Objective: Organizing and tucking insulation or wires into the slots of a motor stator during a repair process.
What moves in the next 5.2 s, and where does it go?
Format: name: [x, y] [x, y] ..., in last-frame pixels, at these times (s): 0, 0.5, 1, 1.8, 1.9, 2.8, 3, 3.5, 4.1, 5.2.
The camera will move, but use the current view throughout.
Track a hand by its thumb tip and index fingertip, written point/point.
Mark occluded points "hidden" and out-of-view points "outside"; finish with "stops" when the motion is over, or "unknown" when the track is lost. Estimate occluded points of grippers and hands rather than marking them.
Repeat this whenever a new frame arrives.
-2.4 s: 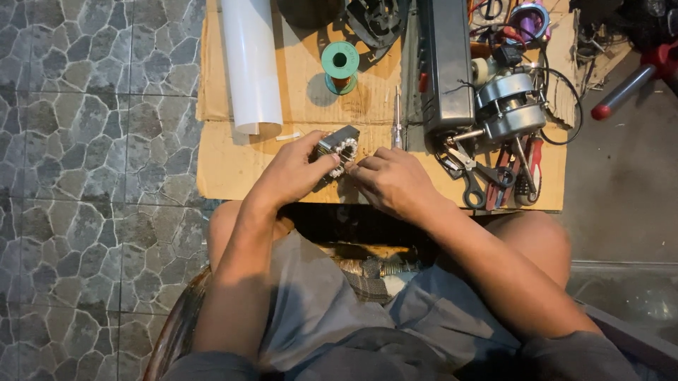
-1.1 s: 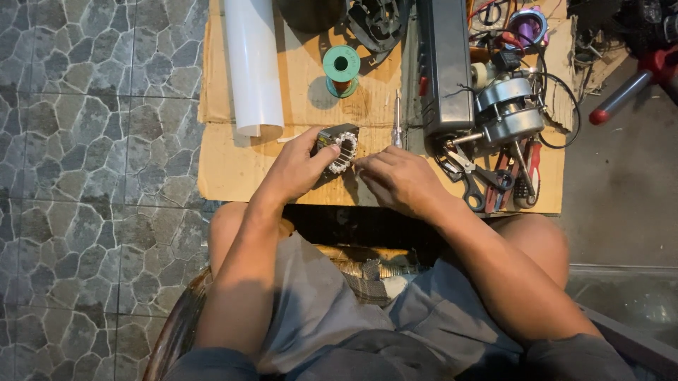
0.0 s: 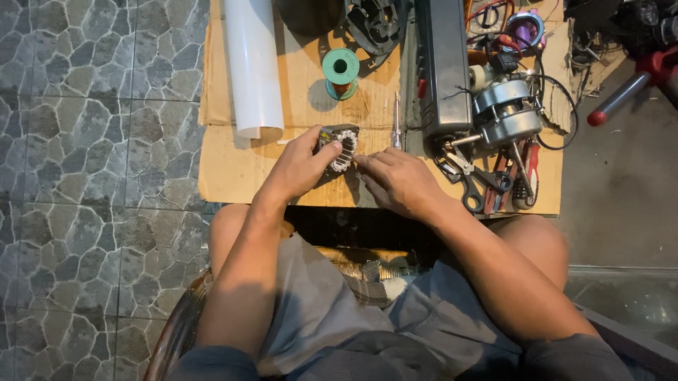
left hand: [340, 146]/[337, 144] [340, 145]/[338, 145] [339, 146]/[338, 145] [337, 145]/[337, 142] [332, 145]/[332, 142] [343, 147]/[340, 147] [349, 141]/[338, 147] [345, 134]/[335, 143] [344, 131]/[341, 138] [355, 133]/[346, 135]
right hand: [363, 177]/[356, 163] [368, 174]/[360, 157] [362, 176]/[355, 167] [362, 176]/[355, 170] [362, 177]/[355, 170] [366, 168]/[361, 161] [365, 169]/[362, 158] [366, 167]/[362, 152] [363, 165]/[357, 146] [406, 165]/[404, 156]

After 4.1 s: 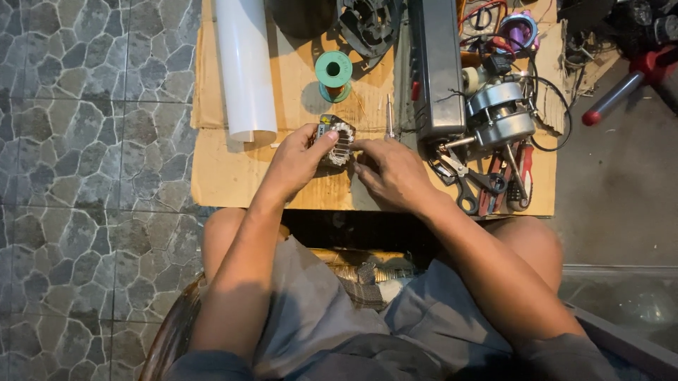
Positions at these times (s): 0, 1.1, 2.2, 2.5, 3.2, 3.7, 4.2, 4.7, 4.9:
motor stator with white slot insulation: [336, 140] [339, 143] [339, 142] [338, 142] [339, 142] [340, 142] [344, 144] [355, 145] [363, 153]
clear-handled tester screwdriver: [389, 125] [382, 137] [377, 155] [377, 154] [376, 154] [373, 153] [387, 125] [374, 117] [374, 117]
left hand: [337, 135]/[334, 141] [348, 137]/[340, 138] [328, 129]/[331, 139] [328, 129]/[332, 140] [328, 130]/[331, 142] [332, 132]/[335, 140] [345, 137]/[341, 137] [368, 155]/[353, 144] [354, 145]/[354, 140]
right hand: [357, 169]/[351, 149] [400, 167]/[398, 159] [385, 162]/[385, 158] [387, 163]/[385, 157] [386, 165]/[387, 157] [383, 160]/[388, 163] [395, 165]/[384, 132] [354, 188]/[379, 113] [357, 182]/[370, 111]

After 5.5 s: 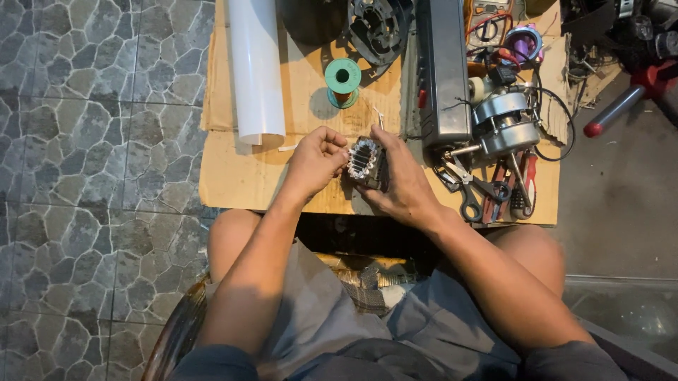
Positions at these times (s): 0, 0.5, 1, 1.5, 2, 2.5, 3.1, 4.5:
motor stator with white slot insulation: [367, 162] [365, 161] [361, 156] [361, 149] [349, 143] [350, 143] [353, 144] [356, 146]
left hand: [344, 157]/[342, 144] [348, 150]/[354, 150] [331, 133]/[326, 122] [355, 147]/[352, 139] [353, 153]/[341, 133] [355, 164]/[338, 129] [356, 167]/[341, 127] [357, 169]/[344, 127]
right hand: [361, 190]/[374, 126] [362, 190]/[375, 125] [347, 180]/[370, 117] [370, 177]/[386, 118] [370, 169]/[371, 163] [367, 176]/[374, 174] [367, 156]/[379, 158] [365, 163]/[363, 157]

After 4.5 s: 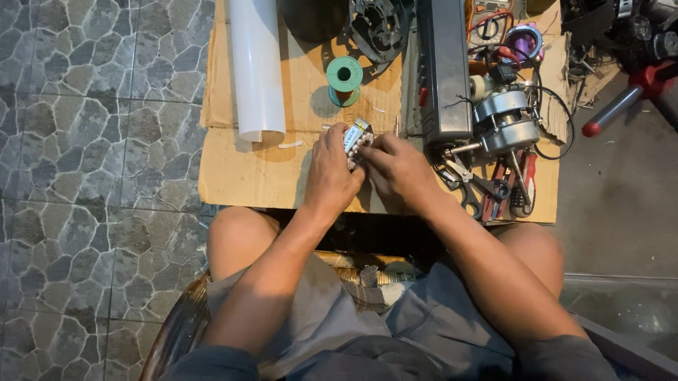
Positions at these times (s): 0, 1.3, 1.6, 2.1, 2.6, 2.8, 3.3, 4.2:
left hand: [358, 166]/[346, 124] [354, 170]/[346, 127] [356, 166]/[345, 125] [354, 170]/[344, 126] [336, 147]/[352, 140] [350, 157]/[361, 145] [339, 150]/[353, 150] [342, 157]/[347, 145]
right hand: [366, 160]/[364, 154] [367, 163]/[367, 161] [373, 171]/[363, 155] [370, 163]/[366, 151] [373, 155]/[379, 147] [373, 156]/[380, 146] [383, 154]/[382, 142] [378, 156]/[378, 156]

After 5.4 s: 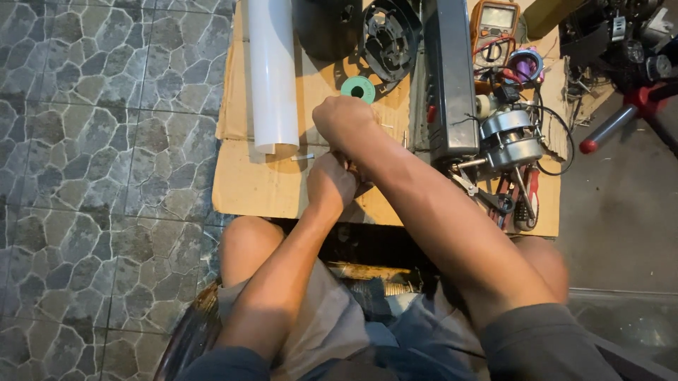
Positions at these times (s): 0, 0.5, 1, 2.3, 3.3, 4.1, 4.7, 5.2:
left hand: [351, 175]/[353, 180] [359, 162]/[359, 159] [356, 160]/[361, 152] [341, 162]/[351, 158] [354, 165]/[361, 159] [361, 162]/[364, 160] [354, 164]/[360, 163] [352, 167]/[359, 164]
right hand: [342, 125]/[338, 128] [365, 117]/[371, 109] [395, 170]/[395, 160] [391, 184]/[387, 175] [390, 170]/[389, 169] [395, 165]/[394, 168] [393, 166]/[391, 168] [391, 171]/[390, 168]

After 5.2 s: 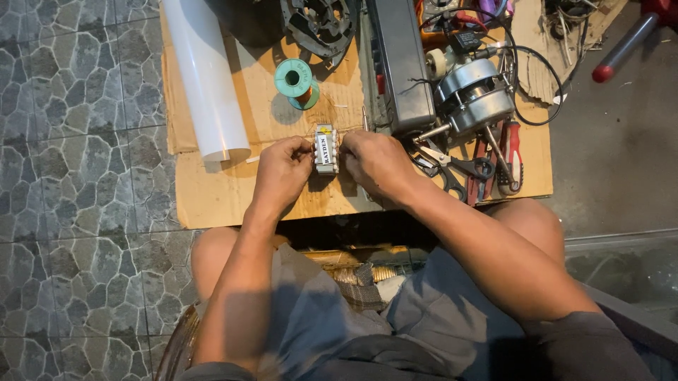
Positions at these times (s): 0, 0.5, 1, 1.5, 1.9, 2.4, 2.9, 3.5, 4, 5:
motor stator with white slot insulation: [325, 149] [326, 150] [325, 150] [324, 150] [324, 150] [325, 150] [325, 150] [325, 148] [323, 148] [308, 151]
left hand: [309, 161]/[314, 156] [312, 157]/[318, 149] [312, 151]/[317, 148] [311, 153]/[317, 150] [312, 154]/[318, 150] [311, 156]/[317, 152] [310, 155]/[316, 149] [310, 154]/[316, 150] [332, 162]/[300, 133] [312, 173]/[299, 130]
right hand: [349, 157]/[349, 154] [351, 157]/[349, 153] [349, 153]/[349, 153] [353, 157]/[349, 156] [351, 150]/[346, 152] [354, 153]/[356, 154] [348, 156]/[353, 160] [351, 162]/[354, 160] [348, 140]/[338, 122] [335, 153]/[336, 151]

